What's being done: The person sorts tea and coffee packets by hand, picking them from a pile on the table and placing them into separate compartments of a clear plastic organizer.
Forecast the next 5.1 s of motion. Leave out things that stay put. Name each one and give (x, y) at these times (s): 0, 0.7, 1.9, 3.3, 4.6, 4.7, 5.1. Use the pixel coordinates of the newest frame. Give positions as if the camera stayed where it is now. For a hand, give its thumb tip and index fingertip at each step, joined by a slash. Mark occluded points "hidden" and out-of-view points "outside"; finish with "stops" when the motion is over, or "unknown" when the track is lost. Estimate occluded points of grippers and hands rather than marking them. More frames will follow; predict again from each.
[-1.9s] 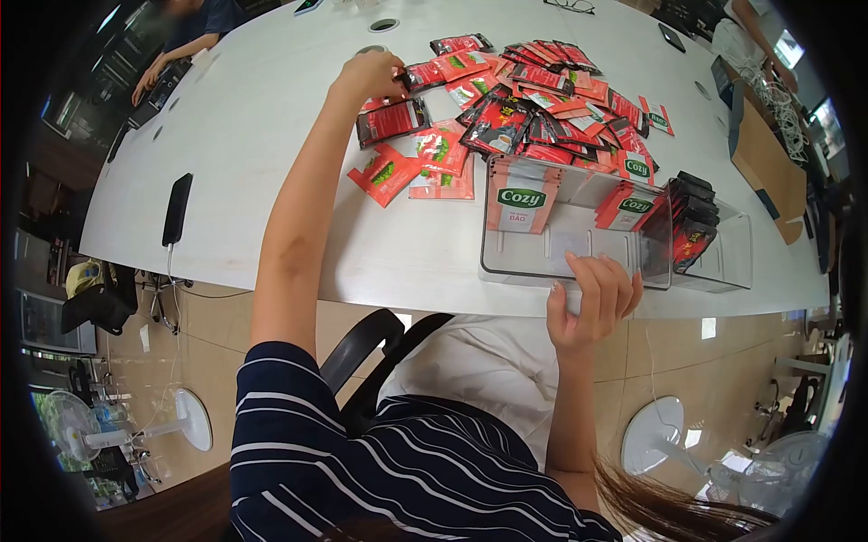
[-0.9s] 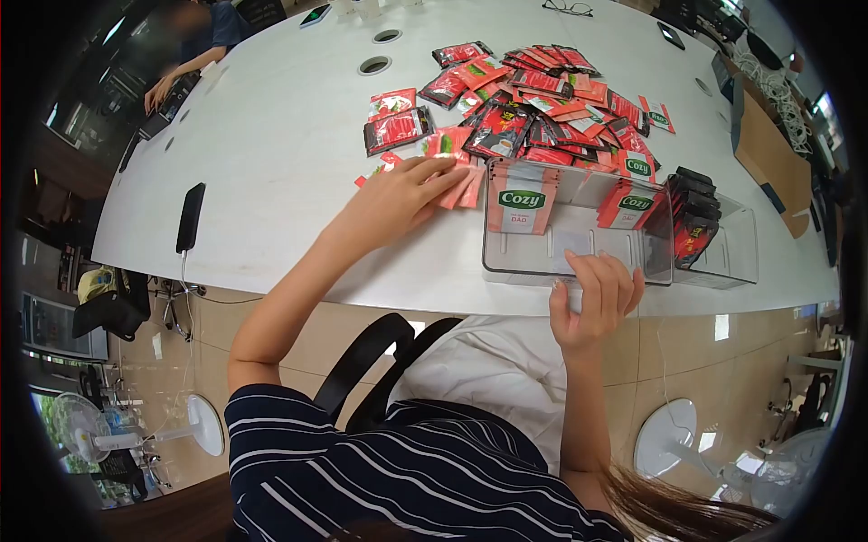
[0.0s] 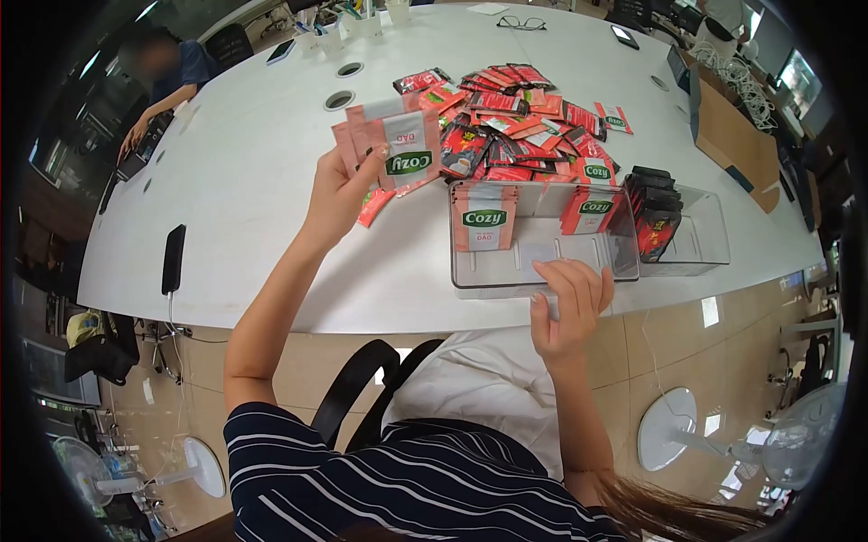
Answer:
bunch of pink Cozy tea packets: (396, 145) (391, 170) (414, 184) (394, 229) (415, 189) (420, 193) (432, 220)
pink Cozy tea packet: hidden (585, 226) (477, 220) hidden hidden hidden hidden
pink Cozy tea packet: hidden hidden hidden (432, 218) (480, 225) (478, 225) (465, 231)
left hand: (386, 155)/(394, 150) (393, 181)/(408, 162) (406, 193)/(403, 181) (407, 228)/(413, 203) (394, 201)/(381, 179) (396, 203)/(384, 181) (416, 227)/(403, 201)
right hand: (529, 289)/(540, 265) (580, 244)/(600, 241) (490, 236)/(483, 193) (451, 230)/(451, 209) (492, 236)/(488, 196) (489, 232)/(486, 190) (467, 219)/(460, 196)

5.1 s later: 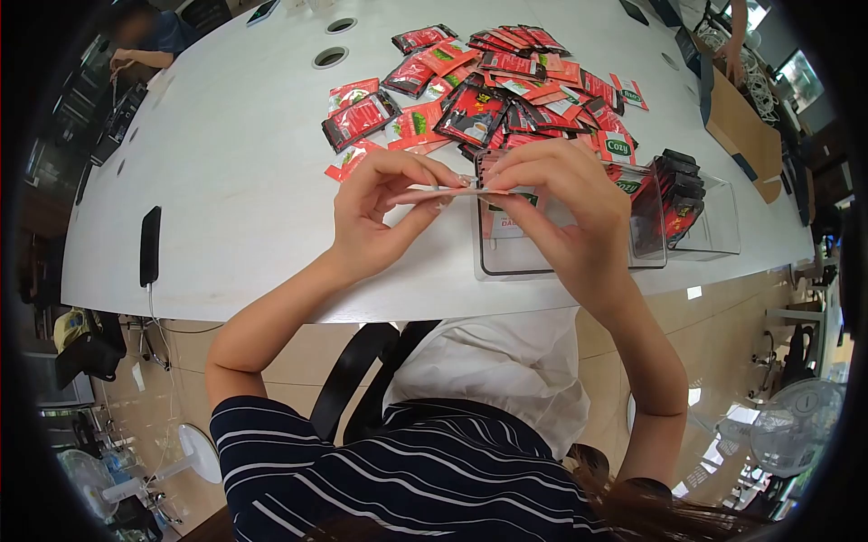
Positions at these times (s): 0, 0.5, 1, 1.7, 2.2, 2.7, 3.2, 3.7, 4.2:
bunch of pink Cozy tea packets: (452, 194) (512, 233) (508, 220) (515, 208) (514, 211) stops
bunch of black and red coffee packets: (472, 112) (472, 112) (472, 112) (472, 112) (472, 112) (472, 112) (477, 90) (486, 17) (524, 60)
left hand: (440, 205)/(427, 174) (434, 182)/(434, 171) (435, 186)/(440, 183) (435, 180)/(442, 180) (434, 180)/(441, 179) (446, 154)/(452, 128) (485, 104)/(463, 63) (488, 24)/(476, 20) (518, 74)/(527, 52)
right hand: (509, 199)/(507, 173) (542, 212)/(536, 196) (551, 221)/(535, 199) (519, 266)/(512, 236) (519, 282)/(512, 238) (661, 290)/(653, 268) (710, 342)/(693, 328) (709, 357)/(691, 346) (702, 365)/(683, 357)

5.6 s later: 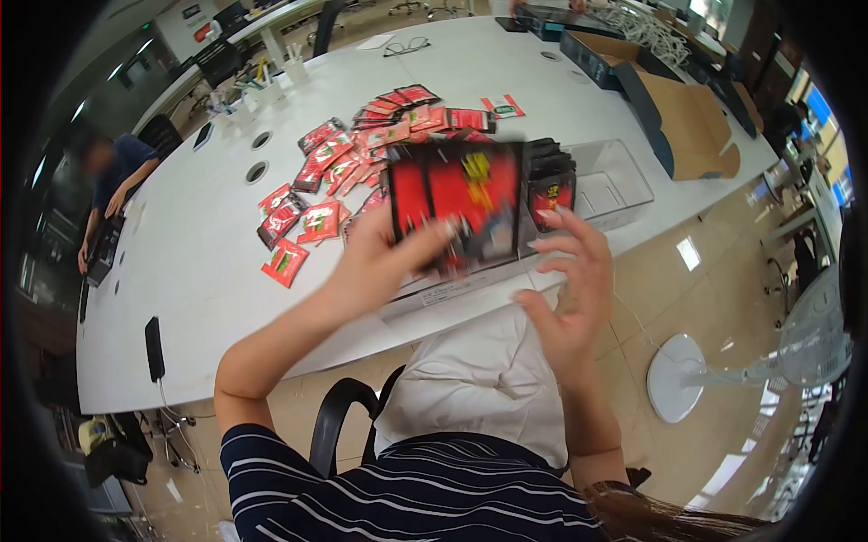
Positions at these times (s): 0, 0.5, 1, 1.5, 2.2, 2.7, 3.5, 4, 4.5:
bunch of black and red coffee packets: (457, 203) (497, 290) (513, 300) (510, 297) (512, 298) (511, 295) (498, 296) stops
black and red coffee packet: hidden (610, 249) (616, 168) (576, 170) (552, 204) (546, 196) (553, 207) stops
black and red coffee packet: hidden hidden hidden hidden hidden hidden (587, 207) (576, 151) (573, 147)
left hand: (445, 222)/(453, 210) (488, 310)/(506, 291) (491, 318)/(501, 290) (492, 314)/(500, 288) (493, 316)/(501, 287) (491, 313)/(501, 294) (484, 304)/(510, 281) (483, 305)/(510, 284) (492, 317)/(506, 293)
right hand: (517, 280)/(562, 221) (588, 257)/(620, 234) (613, 173)/(621, 154) (582, 161)/(589, 147) (572, 190)/(577, 175) (554, 211)/(539, 155) (623, 186)/(620, 178) (581, 155)/(582, 135) (575, 143)/(573, 117)

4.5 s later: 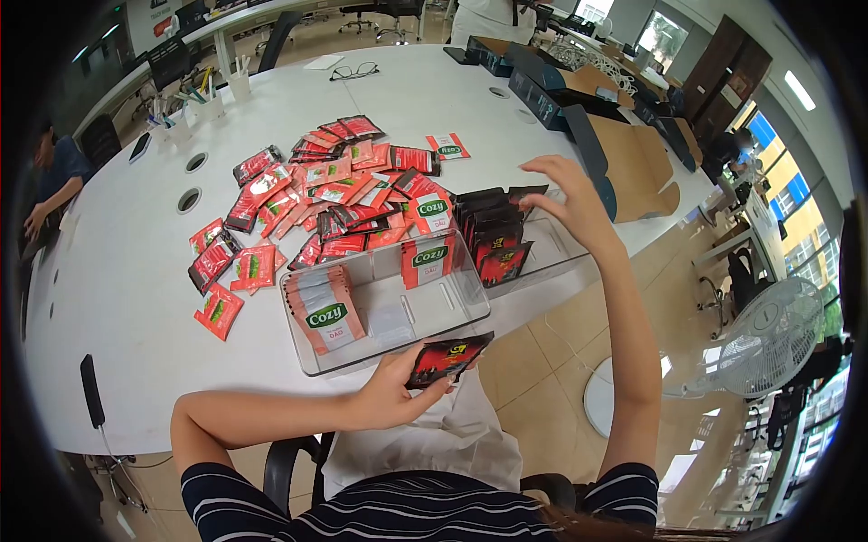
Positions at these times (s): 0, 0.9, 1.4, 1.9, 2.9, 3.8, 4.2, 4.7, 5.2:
bunch of black and red coffee packets: (449, 358) (577, 207) (530, 205) stops
left hand: (445, 377)/(457, 352) (450, 378)/(467, 345) (449, 379)/(465, 351) (448, 380)/(465, 354) (343, 276)/(357, 258) (301, 228)/(294, 203) (257, 209)/(254, 184) (223, 195)/(235, 180) (258, 174)/(264, 149)
right hand: (530, 199)/(531, 172) (595, 202)/(598, 195) (536, 215)/(543, 168) (525, 209)/(525, 192) (390, 372)/(395, 348) (383, 368)/(382, 350) unknown

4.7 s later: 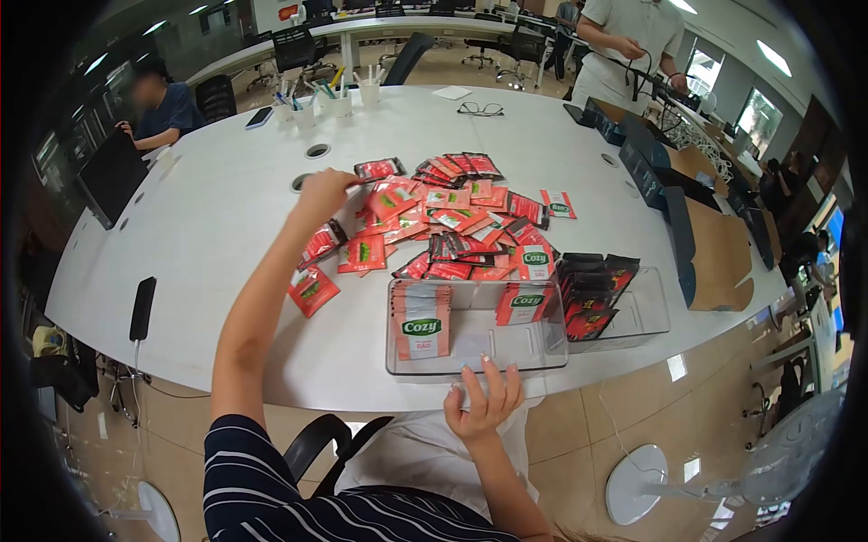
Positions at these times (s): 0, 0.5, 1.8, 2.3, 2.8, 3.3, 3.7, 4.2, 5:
black and red coffee packet: hidden hidden (559, 422) (674, 357) (654, 297) (630, 296) (626, 290) (623, 280) (623, 280)
black and red coffee packet: (378, 169) (389, 167) (553, 413) (555, 397) (558, 404) (566, 416) (565, 415) (558, 409) (648, 304)
left hand: (344, 190)/(358, 180) (379, 181)/(389, 160) (540, 409)/(557, 396) (523, 403)/(547, 383) (524, 404)/(552, 385) (536, 405)/(553, 395) (535, 407)/(553, 394) (525, 406)/(551, 383) (542, 396)/(558, 380)
right hand: (458, 387)/(461, 370) (456, 389)/(457, 371) (567, 430)/(586, 423) (693, 358)/(703, 353) (669, 293)/(669, 275) (641, 306)/(640, 299) (624, 300)/(619, 295) (647, 318)/(642, 303) (653, 309)/(661, 298)

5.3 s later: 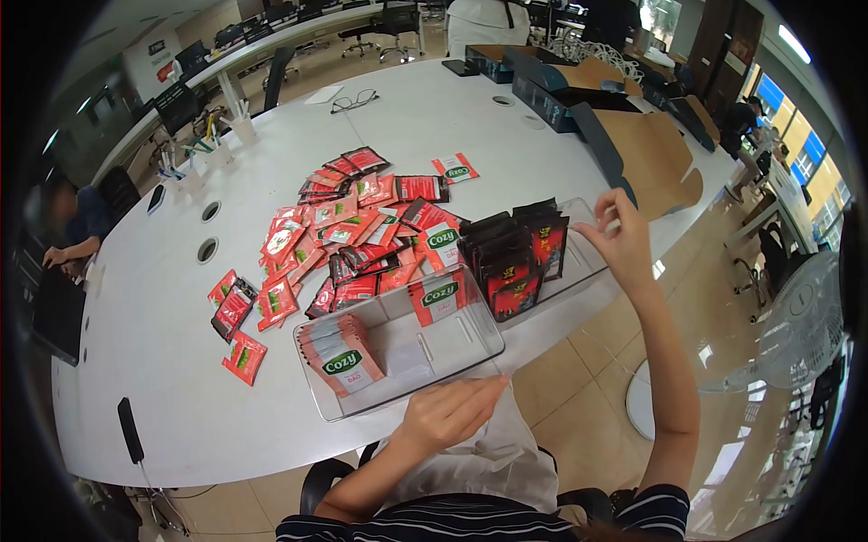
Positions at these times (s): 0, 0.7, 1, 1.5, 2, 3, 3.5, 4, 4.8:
bunch of pink Cozy tea packets: hidden (322, 219) (322, 219) (322, 219) (339, 204) (317, 237) (332, 219) (288, 239) (279, 281)
left hand: (486, 393)/(500, 376) (482, 396)/(496, 381) (450, 434)/(459, 417) (262, 273)/(268, 262) (324, 223)/(336, 205) (323, 243)/(311, 229) (313, 234)/(309, 220) (276, 231)/(287, 234) (263, 254)/(291, 235)
right hand: (575, 233)/(589, 216) (563, 272)/(557, 270) (478, 371)/(475, 359) (407, 393)/(409, 377) (411, 393)/(411, 376) (413, 392)/(409, 376) (413, 391)/(409, 376) (414, 392)/(410, 377) (392, 350)/(373, 343)

